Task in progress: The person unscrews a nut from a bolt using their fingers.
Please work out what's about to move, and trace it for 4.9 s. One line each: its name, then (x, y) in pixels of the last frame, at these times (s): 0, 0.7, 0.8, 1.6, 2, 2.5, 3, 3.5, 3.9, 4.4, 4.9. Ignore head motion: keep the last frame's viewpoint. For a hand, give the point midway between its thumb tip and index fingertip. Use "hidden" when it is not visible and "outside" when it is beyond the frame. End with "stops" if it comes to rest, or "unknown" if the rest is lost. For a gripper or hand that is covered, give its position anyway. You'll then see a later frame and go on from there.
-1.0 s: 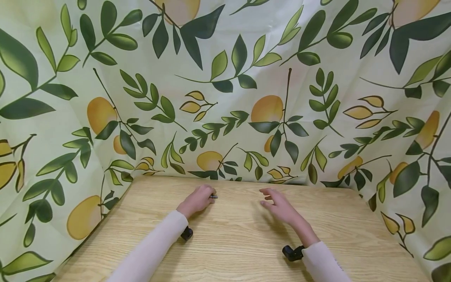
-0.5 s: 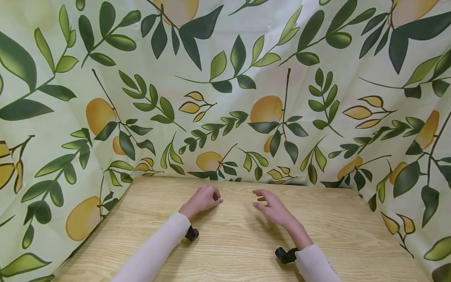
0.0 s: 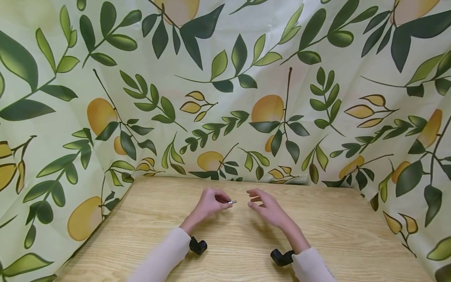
small silver bolt: (232, 202) (239, 207) stops
small silver nut: (230, 203) (240, 207) stops
left hand: (233, 206) (242, 210) (243, 210) (243, 214) stops
right hand: (250, 199) (242, 211) stops

